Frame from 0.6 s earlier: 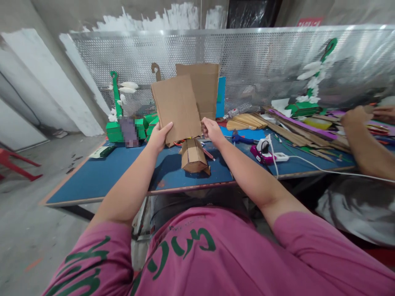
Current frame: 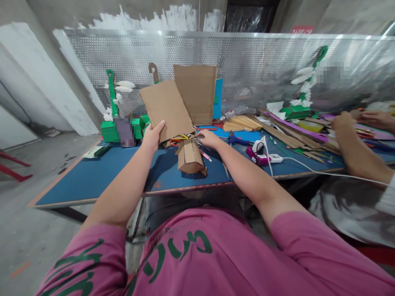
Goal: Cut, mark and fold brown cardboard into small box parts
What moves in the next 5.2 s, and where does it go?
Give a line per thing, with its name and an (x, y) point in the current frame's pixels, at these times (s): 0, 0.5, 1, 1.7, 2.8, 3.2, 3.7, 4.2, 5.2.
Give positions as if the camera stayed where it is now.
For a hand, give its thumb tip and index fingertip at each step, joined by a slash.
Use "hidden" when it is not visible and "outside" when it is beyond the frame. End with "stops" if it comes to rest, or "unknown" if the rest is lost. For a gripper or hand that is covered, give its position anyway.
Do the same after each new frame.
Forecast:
brown cardboard sheet: (167, 110) (172, 114) (172, 114) (174, 113) (170, 112) (163, 108) (148, 105) (156, 105) (154, 87)
red and yellow scissors: (188, 136) (194, 138) (199, 134) (216, 132) (209, 130) (203, 132) (200, 120) (216, 117) (194, 135)
left hand: (166, 122)/(163, 120) (169, 125)/(166, 122) (169, 124)/(166, 122) (169, 123)/(168, 122) (166, 122)/(164, 120) (157, 120)/(156, 119) (150, 117)/(148, 115) (155, 117)/(153, 117) (161, 116)/(150, 108)
right hand: (201, 141)/(197, 138) (199, 145)/(197, 141) (204, 129)/(207, 126) (215, 113)/(218, 107) (208, 138)/(210, 136) (201, 140)/(209, 140) (198, 136)/(195, 128) (204, 121)/(207, 124) (190, 143)/(196, 144)

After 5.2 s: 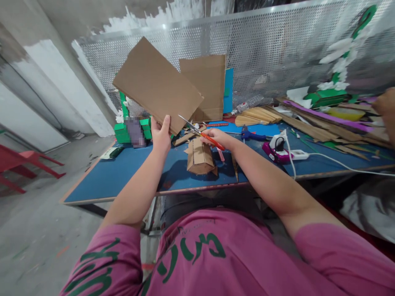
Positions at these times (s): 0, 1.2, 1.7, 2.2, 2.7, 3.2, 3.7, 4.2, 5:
brown cardboard sheet: (158, 86) (156, 86) (158, 86) (160, 87) (159, 85) (157, 84) (155, 80) (153, 75) (154, 75)

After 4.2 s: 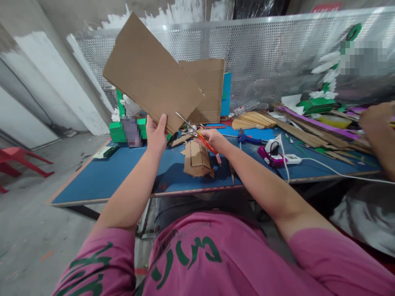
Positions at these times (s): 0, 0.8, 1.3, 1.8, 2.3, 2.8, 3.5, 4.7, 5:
brown cardboard sheet: (152, 75) (153, 75) (152, 80) (153, 85) (159, 82) (165, 87) (160, 92) stops
left hand: (164, 116)/(157, 104) (167, 118)/(160, 107) (157, 115)/(160, 109) (159, 114)/(160, 107) (168, 117)/(168, 112) (172, 119)/(172, 120) (163, 116)/(166, 112) (158, 114)/(163, 109) (155, 114)/(161, 108)
right hand: (194, 141)/(201, 143) (203, 141)/(207, 143) (197, 144)/(205, 145) (195, 145)/(203, 145) (194, 144)/(204, 144) (196, 144)/(205, 144) (195, 145)/(205, 146) stops

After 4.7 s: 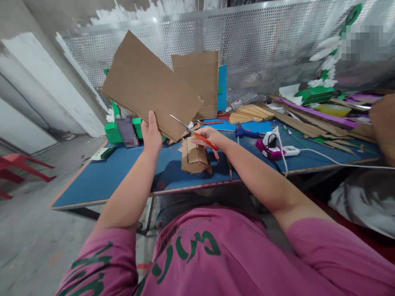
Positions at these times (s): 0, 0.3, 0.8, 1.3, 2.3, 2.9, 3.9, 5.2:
brown cardboard sheet: (151, 86) (153, 89) (153, 88) (157, 91) (157, 93) (164, 91) (165, 95) (159, 95)
left hand: (150, 112)/(157, 107) (149, 112)/(155, 106) (153, 112)/(156, 108) (155, 112)/(157, 108) (152, 112)/(154, 106) (165, 113)/(169, 113) (168, 115)/(171, 116) (152, 112)/(155, 107)

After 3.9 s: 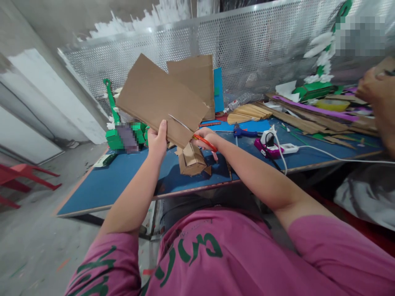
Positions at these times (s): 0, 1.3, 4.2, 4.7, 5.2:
left hand: (164, 120)/(168, 120) (149, 118)/(153, 113) (148, 115)/(151, 111) (146, 116)/(148, 110) (144, 116)/(147, 110)

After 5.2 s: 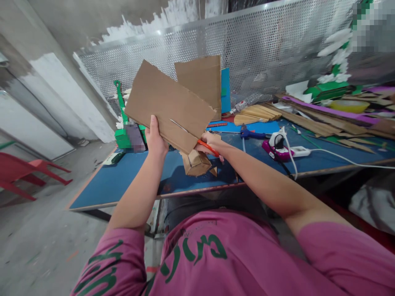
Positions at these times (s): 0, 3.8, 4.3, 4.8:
brown cardboard sheet: (169, 107) (181, 111) (180, 112) (152, 106)
red and yellow scissors: (198, 140) hidden hidden (204, 149)
left hand: (152, 117)/(155, 111) (158, 118)/(162, 112) (156, 116)/(161, 112) (133, 114)/(143, 108)

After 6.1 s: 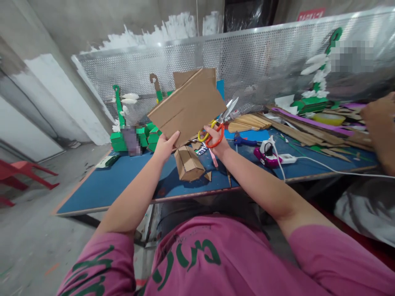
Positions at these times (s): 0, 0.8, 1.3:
brown cardboard sheet: (188, 109) (152, 94) (150, 91)
left hand: (179, 131)/(176, 130) (143, 120)/(143, 118) (142, 120)/(141, 118)

